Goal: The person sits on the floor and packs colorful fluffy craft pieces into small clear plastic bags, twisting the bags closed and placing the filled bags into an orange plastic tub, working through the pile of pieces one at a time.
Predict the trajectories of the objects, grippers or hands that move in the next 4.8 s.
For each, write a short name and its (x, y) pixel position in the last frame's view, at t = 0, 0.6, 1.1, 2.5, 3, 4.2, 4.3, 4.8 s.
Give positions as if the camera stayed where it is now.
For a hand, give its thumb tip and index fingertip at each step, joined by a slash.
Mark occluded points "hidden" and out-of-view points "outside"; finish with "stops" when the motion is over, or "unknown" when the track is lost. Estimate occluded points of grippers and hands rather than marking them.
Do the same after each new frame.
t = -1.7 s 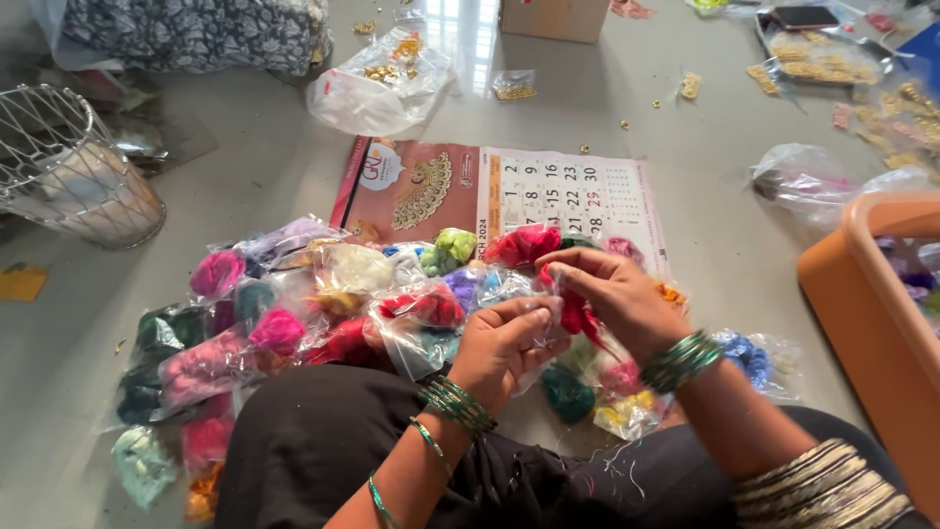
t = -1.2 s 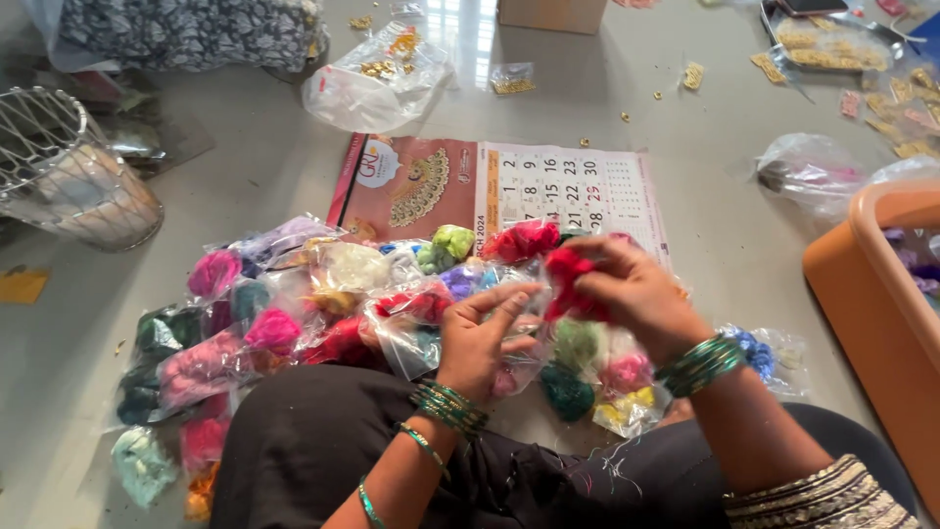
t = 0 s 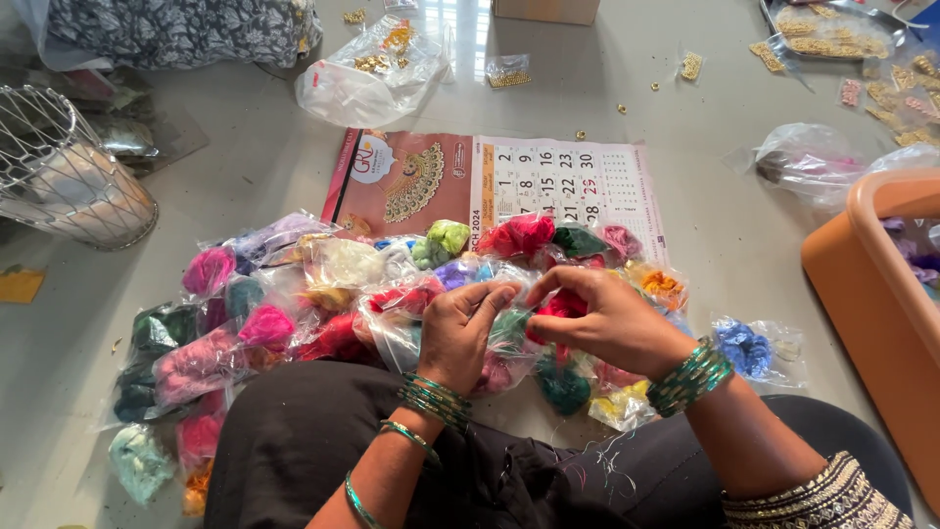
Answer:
red thread bundle: (558, 312) (560, 307) (565, 322) (556, 359) (576, 357) (568, 273) (568, 277) (574, 285)
small clear plastic bag: (511, 316) (511, 291) (509, 292) (507, 315) (517, 328) (511, 295) (511, 295) (517, 315)
left hand: (508, 293)/(515, 287) (489, 281)/(493, 272) (477, 275)/(482, 268) (526, 324)/(533, 304) (520, 316)/(532, 297) (503, 292)/(499, 288) (503, 292)/(500, 288) (512, 298)/(508, 285)
right hand: (530, 324)/(527, 309) (554, 273)/(538, 281) (549, 293)/(518, 265) (534, 324)/(505, 305) (546, 323)/(512, 305) (562, 276)/(542, 273) (559, 283)/(542, 281) (547, 296)/(558, 288)

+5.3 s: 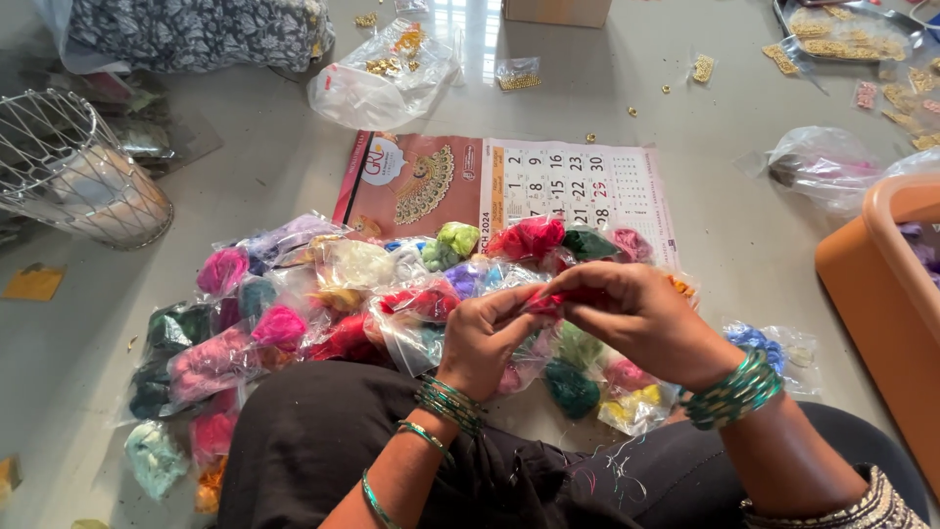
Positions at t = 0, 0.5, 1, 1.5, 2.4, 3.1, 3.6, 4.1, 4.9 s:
red thread bundle: (546, 304) (530, 339) (524, 300) (520, 293) (499, 314) (712, 222) (695, 238) (677, 257) (677, 257)
small clear plastic bag: (532, 335) (527, 339) (524, 300) (520, 293) (499, 311) (712, 222) (695, 238) (677, 257) (677, 257)
left hand: (540, 316)/(545, 288) (532, 307)/(543, 286) (513, 297)/(523, 276) (511, 293)/(522, 273) (488, 281)/(497, 268) (470, 278)/(471, 261) (616, 525)/(606, 490) unknown
right hand: (570, 312)/(549, 296) (547, 340)/(518, 302) (528, 326)/(514, 278) (557, 289)/(552, 275) (510, 325)/(509, 314) (710, 230)/(705, 227) (638, 242)/(629, 235) (515, 408)/(526, 401) (597, 289)/(587, 285)

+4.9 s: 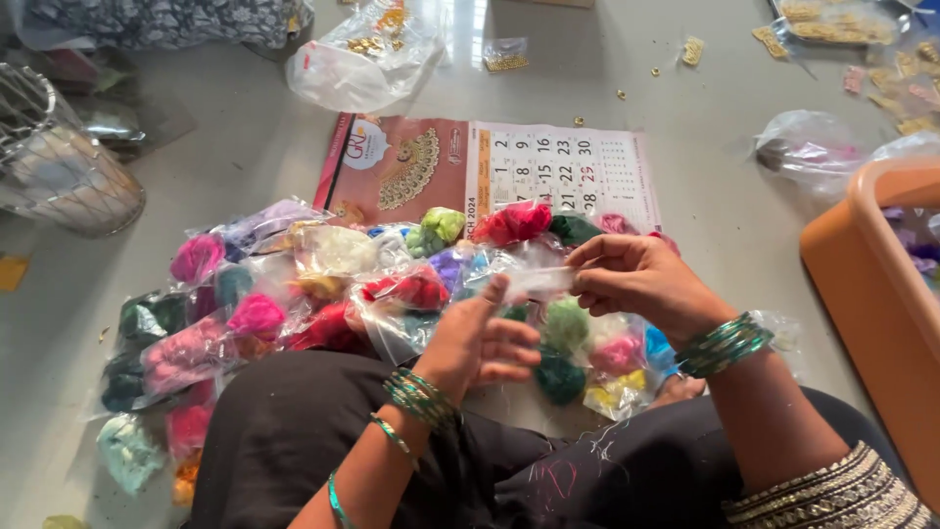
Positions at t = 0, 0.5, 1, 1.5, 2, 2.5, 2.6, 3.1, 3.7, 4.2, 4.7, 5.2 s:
larger clear plastic bag: (535, 282) (533, 269) (539, 324) (533, 297) (548, 292) (525, 290) (521, 293) (499, 263) (521, 255) (518, 249) (519, 267) (506, 355)
left hand: (505, 300)/(523, 316) (514, 302)/(526, 295) (522, 316)/(529, 322) (517, 310)/(510, 290) (521, 305)/(522, 321) (498, 299)/(490, 314) (496, 299)/(488, 317) (523, 304)/(504, 316) (472, 272)/(473, 290) (484, 284)/(492, 295) (481, 280)/(477, 267) (507, 396)/(538, 371)
right hand: (579, 274)/(569, 270) (599, 234)/(582, 233) (552, 300)/(523, 292) (569, 273)/(555, 263) (585, 255)/(577, 239) (643, 222)/(634, 209) (590, 262)/(568, 252) (520, 308)/(516, 288) (552, 268)/(533, 272) (562, 262)/(542, 249) (563, 298)/(546, 223) (551, 379)/(494, 335)

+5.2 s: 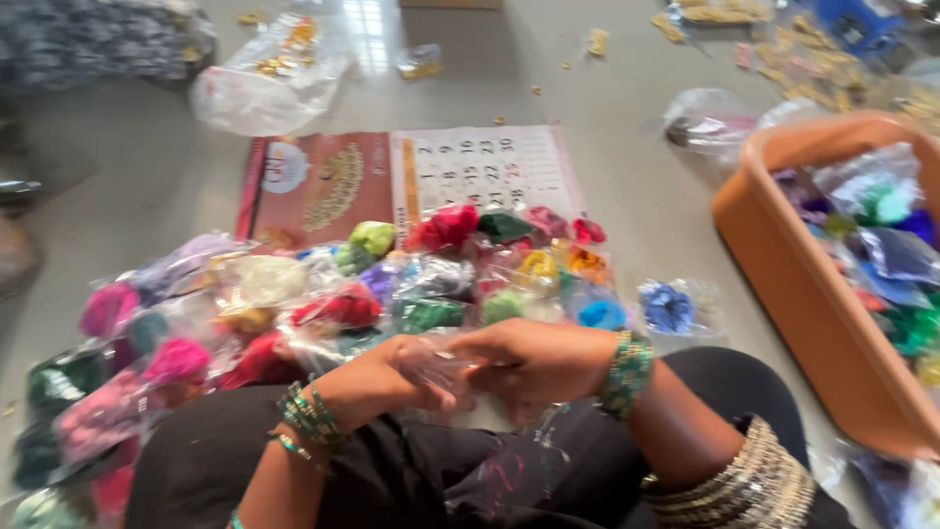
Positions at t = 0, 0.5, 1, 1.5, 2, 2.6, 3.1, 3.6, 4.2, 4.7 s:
larger clear plastic bag: (438, 367) (409, 294) (227, 325) (142, 276) (233, 234) (253, 216) (266, 224) (254, 222) (176, 224) (126, 241)
bag of golden yellow thread: (536, 266) (536, 266) (536, 266) (536, 266) (532, 271) (523, 265) (549, 266) (572, 267) stops
bag of light green thread: (502, 307) (502, 307) (502, 307) (502, 307) (541, 326) (517, 359) stops
bag of crimson thread: hidden hidden hidden hidden (496, 284) (496, 284) (496, 284) (492, 282) (487, 258) (462, 269)
left hand: (443, 408)/(474, 378) (416, 317)/(436, 310) (258, 344)/(264, 333) (186, 286)/(203, 280) (251, 246)/(264, 244) (274, 236)/(291, 233) (291, 241)/(308, 237) (280, 238)/(295, 236) (217, 242)/(233, 238) (168, 251)/(182, 243)
right hand: (481, 385)/(423, 349) (525, 292)/(480, 259) (927, 372)/(891, 344) (561, 281)/(547, 254) (544, 300)/(545, 285) (510, 274)/(501, 257) (542, 279)/(535, 267) (485, 307)/(511, 287) (496, 273)/(502, 245) (380, 365)/(338, 314)

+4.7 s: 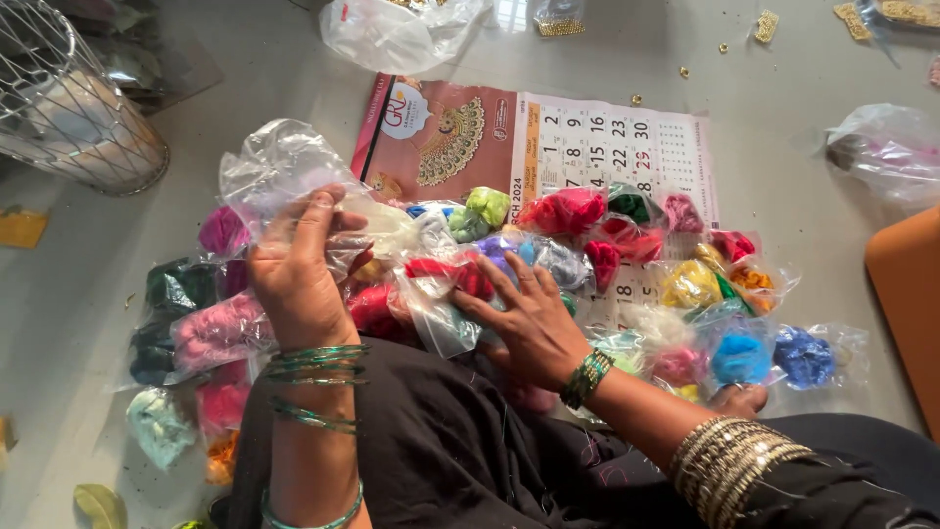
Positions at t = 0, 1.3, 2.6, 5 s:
larger clear plastic bag: (286, 179) (583, 242) (519, 242) hidden
left hand: (323, 197)/(335, 190) (578, 259)/(588, 262) (531, 243)/(534, 250) unknown
right hand: (483, 348)/(455, 288) (487, 346)/(459, 332) (719, 461)/(721, 426) (878, 498)/(927, 471)

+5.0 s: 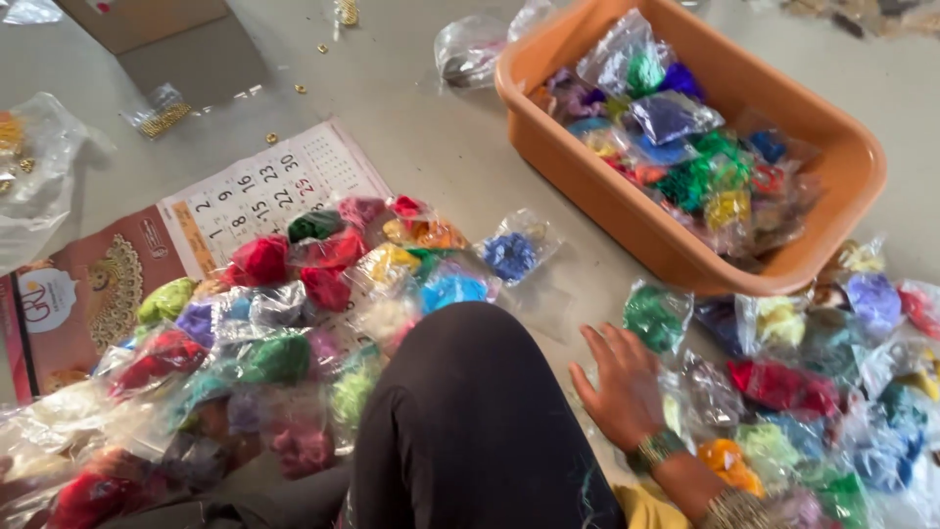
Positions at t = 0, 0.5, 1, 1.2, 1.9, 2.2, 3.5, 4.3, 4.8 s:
larger clear plastic bag: hidden (75, 442) (295, 447) (301, 465) (251, 448) (150, 440) (115, 454) (178, 437) (144, 446)
bag of pale yellow thread: (775, 322) (775, 322) (775, 322) (775, 322) (775, 322) (775, 322) (771, 320) (657, 307) (638, 288)
bag of navy thread: (720, 320) (720, 320) (720, 320) (720, 320) (720, 320) (720, 320) (720, 320) (623, 308) (579, 288)
bag of dark green thread: (655, 316) (655, 316) (655, 316) (655, 316) (655, 316) (655, 316) (655, 316) (580, 327) hidden
right hand: (570, 366)/(585, 321) (558, 295)/(554, 291) (378, 424)/(350, 412) (394, 457)/(353, 401) (457, 453)/(426, 403) (611, 306)/(615, 278) (776, 338)/(794, 326) (637, 314)/(659, 307) (663, 288)/(662, 284)

